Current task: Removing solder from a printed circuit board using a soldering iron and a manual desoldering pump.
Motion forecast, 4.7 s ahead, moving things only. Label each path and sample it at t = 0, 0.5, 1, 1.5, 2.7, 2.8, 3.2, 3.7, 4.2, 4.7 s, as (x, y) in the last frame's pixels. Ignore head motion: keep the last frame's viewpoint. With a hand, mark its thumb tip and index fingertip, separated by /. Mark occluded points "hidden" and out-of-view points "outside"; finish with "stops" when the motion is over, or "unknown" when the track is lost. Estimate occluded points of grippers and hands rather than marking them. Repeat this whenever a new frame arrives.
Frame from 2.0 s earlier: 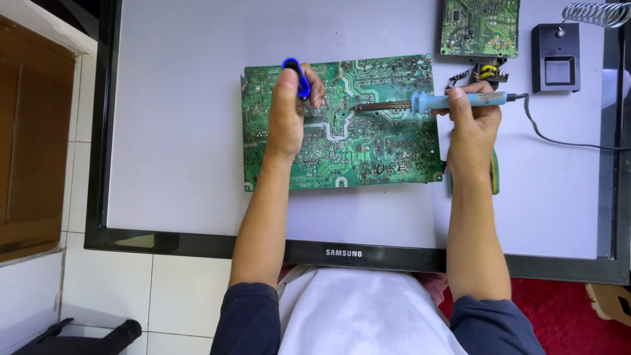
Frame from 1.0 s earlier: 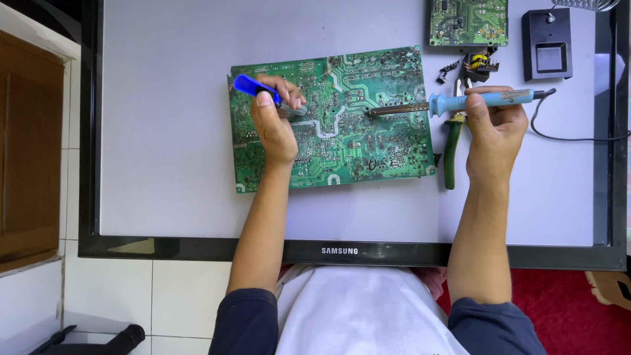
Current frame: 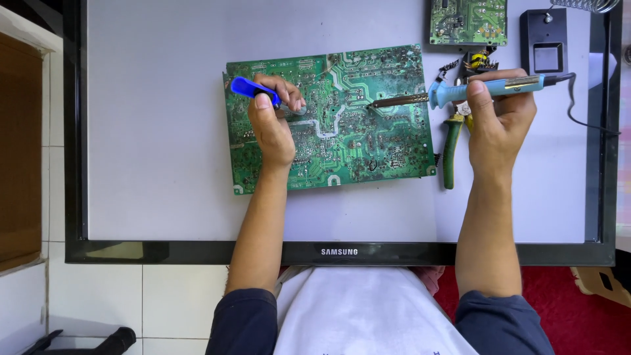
light blue soldering iron: (456, 93) (450, 91) (433, 71) (398, 74) (485, 91) (486, 93) (457, 98) (451, 99) (443, 101) (438, 102)
blue and silver desoldering pump: (270, 100) (266, 99) (267, 100) (257, 89) (379, 63) (365, 56) (295, 92) (306, 100) (304, 94) (282, 103)
left hand: (264, 96)/(287, 99) (260, 95)/(284, 99) (261, 95)/(285, 99) (239, 80)/(265, 86) (394, 73)/(394, 71) (377, 64)/(383, 62) (265, 85)/(305, 98) (303, 92)/(319, 108) (305, 86)/(318, 106) (270, 94)/(300, 111)
right hand: (476, 80)/(478, 82) (469, 77)/(474, 81) (436, 56)/(452, 56) (386, 68)/(396, 78) (507, 76)/(507, 81) (508, 77)/(508, 83) (479, 80)/(476, 88) (471, 85)/(467, 90) (459, 87)/(459, 91) (457, 86)/(452, 91)

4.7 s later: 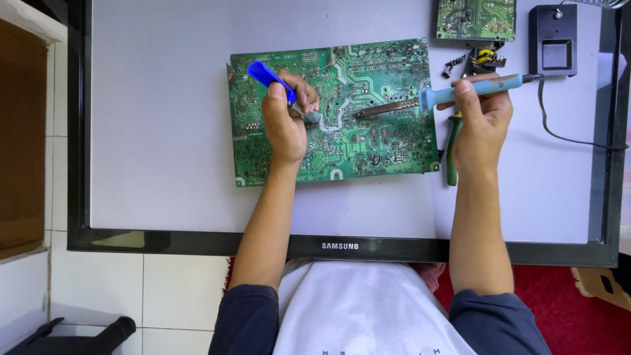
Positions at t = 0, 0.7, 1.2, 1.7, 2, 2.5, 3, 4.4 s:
light blue soldering iron: (444, 96) (443, 97) (434, 96) (401, 85) (439, 89) (449, 110) (443, 105) (371, 81)
blue and silver desoldering pump: (286, 94) (277, 97) (280, 95) (278, 96) stops
left hand: (274, 84)/(304, 102) (267, 90)/(296, 103) (272, 89)/(299, 103) (269, 89)/(297, 103) (265, 91)/(294, 103) (263, 90)/(292, 103) (263, 89)/(292, 103) (265, 85)/(292, 102)
right hand: (464, 80)/(458, 85) (461, 84)/(462, 87) (448, 89)/(449, 85) (400, 69)/(410, 79) (454, 71)/(457, 77) (470, 108)/(468, 99) (462, 100)/(461, 94) (354, 87)/(370, 83)

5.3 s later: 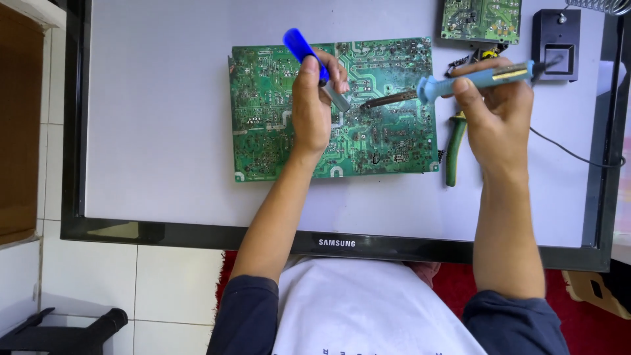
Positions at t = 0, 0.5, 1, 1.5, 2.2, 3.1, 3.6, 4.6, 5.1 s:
light blue soldering iron: (446, 87) (475, 100) (458, 108) (461, 108) (456, 104) (452, 106) (429, 101) (384, 74) (446, 78)
blue and silver desoldering pump: (319, 74) (350, 75) (307, 80) (314, 90) (266, 84) (264, 84) (264, 85) (263, 90) (289, 87)
left hand: (312, 64)/(336, 77) (373, 90)/(368, 80) (308, 85)/(323, 82) (312, 79)/(325, 106) (246, 70)/(272, 84) (248, 74)/(272, 87) (247, 74)/(273, 87) (246, 80)/(271, 90) (277, 77)/(298, 84)
right hand: (458, 77)/(458, 74) (493, 90)/(490, 88) (474, 102)/(468, 98) (483, 99)/(473, 98) (473, 96)/(467, 94) (466, 98)/(464, 96) (426, 98)/(430, 91) (368, 74)/(392, 92) (461, 52)/(465, 68)

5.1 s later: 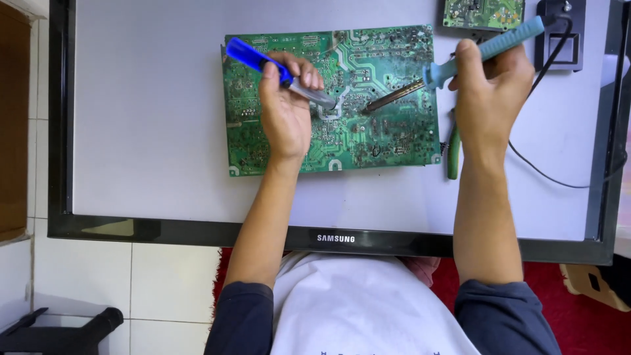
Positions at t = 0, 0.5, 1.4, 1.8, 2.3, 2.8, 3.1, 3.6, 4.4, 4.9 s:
light blue soldering iron: (450, 68) (487, 96) (469, 103) (468, 102) (472, 108) (467, 105) (467, 106) (474, 120) stops
blue and silver desoldering pump: (285, 78) (332, 80) (299, 87) (295, 81) (272, 84) stops
left hand: (272, 67)/(294, 75) (327, 69)/(341, 79) (275, 86)/(309, 97) (291, 69)/(305, 88) (263, 72)/(283, 84) (261, 73)/(283, 86) stops
right hand: (465, 40)/(469, 57) (512, 77)/(507, 86) (489, 86)/(484, 95) (488, 85)/(485, 91) (497, 107)/(487, 102) (495, 109)/(479, 96) (484, 77)/(498, 105) (490, 104)/(492, 112) (502, 102)/(503, 120) (500, 99)/(498, 118)

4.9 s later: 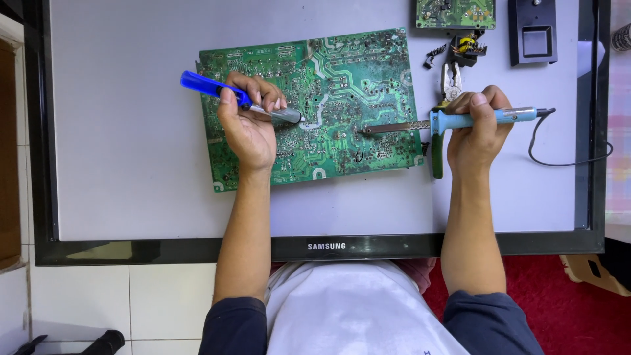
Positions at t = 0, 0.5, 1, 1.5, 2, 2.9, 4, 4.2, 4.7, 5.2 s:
light blue soldering iron: (455, 120) (462, 117) (454, 118) (453, 114) (447, 95) (438, 76) (440, 83) stops
right hand: (476, 97)/(477, 115) (485, 91)/(482, 110) (473, 91)/(468, 109) (471, 84)/(468, 105) (478, 55)/(464, 82) (443, 67)/(452, 65) (449, 73)/(466, 68) (451, 74)/(453, 73) (460, 77)/(455, 74) (465, 75)/(461, 73)

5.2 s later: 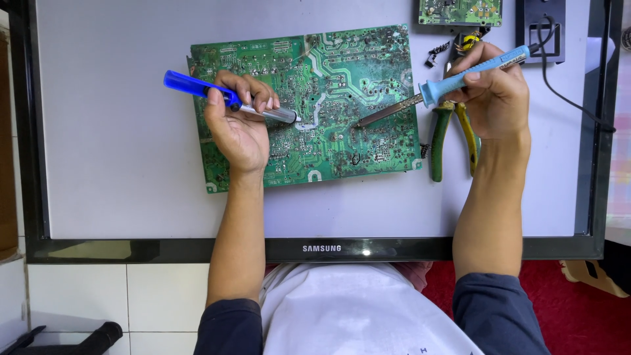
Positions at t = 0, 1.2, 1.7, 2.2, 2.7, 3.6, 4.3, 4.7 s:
light blue soldering iron: (446, 85) (443, 73) (416, 74) (417, 79) (417, 111) (439, 46) (420, 73) (406, 119)
blue and silver desoldering pump: (233, 100) (227, 100) (182, 102) (180, 108) (226, 37) (256, 159) (255, 125) (242, 91)
large green circuit board: (307, 108) (307, 108) (307, 108) (308, 108) (329, 87) (318, 81) (320, 78) (321, 63)
left hand: (217, 91)/(245, 101) (209, 95)/(240, 103) (167, 82)/(183, 86) (176, 78)/(188, 86) outside (274, 139)/(264, 138) (279, 115)/(273, 113) (267, 83)/(259, 84)
right hand: (470, 77)/(465, 74) (460, 65)/(458, 59) (437, 65)/(436, 67) (444, 69)/(440, 68) (435, 108)/(436, 109) (437, 66)/(439, 45) (413, 90)/(415, 74) (397, 136)/(398, 119)

